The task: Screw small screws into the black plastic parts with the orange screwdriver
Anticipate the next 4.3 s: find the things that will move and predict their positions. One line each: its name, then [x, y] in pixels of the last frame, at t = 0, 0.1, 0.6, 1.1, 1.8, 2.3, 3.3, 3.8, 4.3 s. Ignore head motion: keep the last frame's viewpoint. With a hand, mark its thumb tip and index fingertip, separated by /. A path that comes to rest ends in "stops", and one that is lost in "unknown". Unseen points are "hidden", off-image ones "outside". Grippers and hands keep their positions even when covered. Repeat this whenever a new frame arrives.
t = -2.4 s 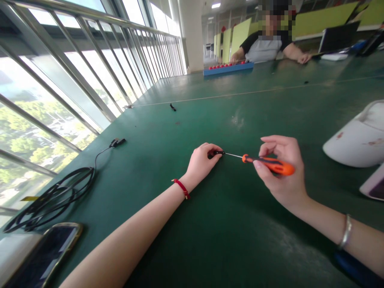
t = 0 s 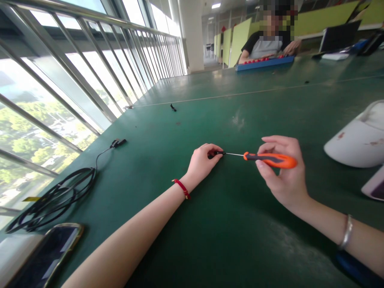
orange and black screwdriver: [269, 159] [268, 166] [268, 166] [268, 166] [269, 161] [266, 169] [268, 166] [264, 169] [268, 166]
right hand: [255, 161]/[263, 144] [254, 161]/[256, 148] [253, 162]/[254, 159] [252, 162]/[254, 159] [254, 163]/[262, 146] [253, 164]/[263, 143] [253, 162]/[254, 153] [248, 167]/[254, 150] [252, 162]/[255, 153]

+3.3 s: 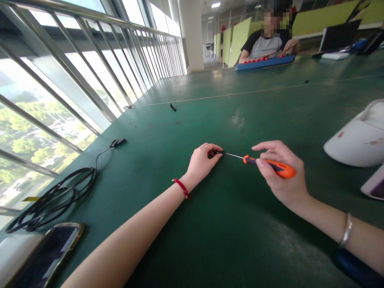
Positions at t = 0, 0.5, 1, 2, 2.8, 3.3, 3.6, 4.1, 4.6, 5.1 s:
orange and black screwdriver: [268, 166] [264, 169] [268, 166] [266, 168] [267, 167] [266, 167] [265, 158] stops

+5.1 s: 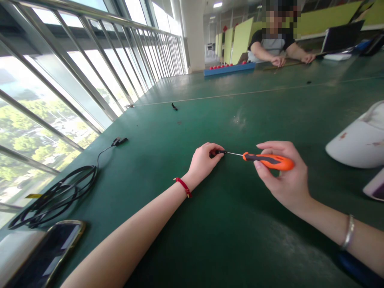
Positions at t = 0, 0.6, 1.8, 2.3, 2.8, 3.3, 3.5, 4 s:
orange and black screwdriver: [267, 160] [269, 168] [268, 162] [269, 156] [269, 162] stops
right hand: [255, 163]/[258, 150] [254, 164]/[259, 146] [254, 162]/[257, 153] [258, 161]/[262, 148] [255, 163]/[264, 144] [255, 163]/[265, 142] [253, 163]/[255, 157] [253, 161]/[256, 155]

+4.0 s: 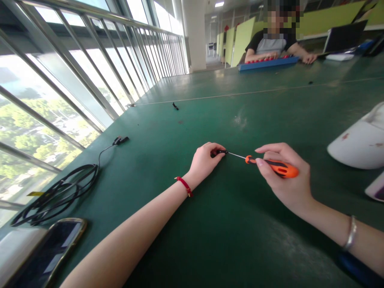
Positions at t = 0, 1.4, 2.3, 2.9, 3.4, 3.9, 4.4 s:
left hand: [223, 154]/[225, 152] [223, 154]/[225, 152] [223, 154]/[225, 152] [223, 154]/[225, 152] [221, 152]/[218, 153] [221, 154]/[221, 153] [223, 155]/[222, 153]
right hand: [254, 161]/[258, 155] [258, 162]/[261, 150] [256, 163]/[258, 155] [256, 162]/[259, 151] [254, 164]/[252, 165] [250, 165]/[249, 163] [257, 162]/[255, 161]

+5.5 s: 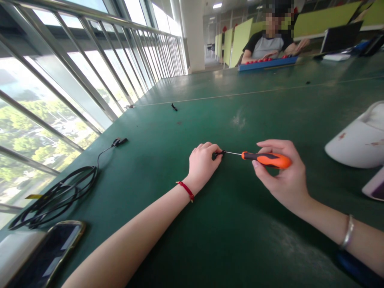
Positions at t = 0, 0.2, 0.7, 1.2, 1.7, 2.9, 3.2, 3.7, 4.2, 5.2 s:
orange and black screwdriver: [265, 158] [266, 167] [262, 169] [263, 167] [263, 167] [263, 168] [262, 159] [264, 165] stops
right hand: [254, 163]/[259, 150] [251, 164]/[254, 158] [247, 168]/[249, 162] [250, 166]/[251, 159] [251, 166]/[252, 157] [248, 165]/[252, 149] [251, 164]/[255, 149] [251, 165]/[258, 147] [249, 166]/[258, 143] [249, 166]/[250, 157]

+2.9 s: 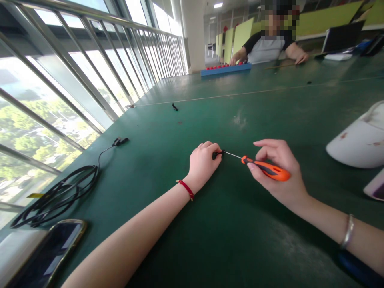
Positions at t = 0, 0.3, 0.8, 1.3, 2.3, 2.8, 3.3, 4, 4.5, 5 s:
orange and black screwdriver: [264, 167] [263, 158] [265, 164] [263, 167] stops
right hand: [249, 165]/[253, 149] [252, 164]/[256, 149] [252, 164]/[259, 146] [250, 166]/[259, 142] [250, 165]/[251, 156] stops

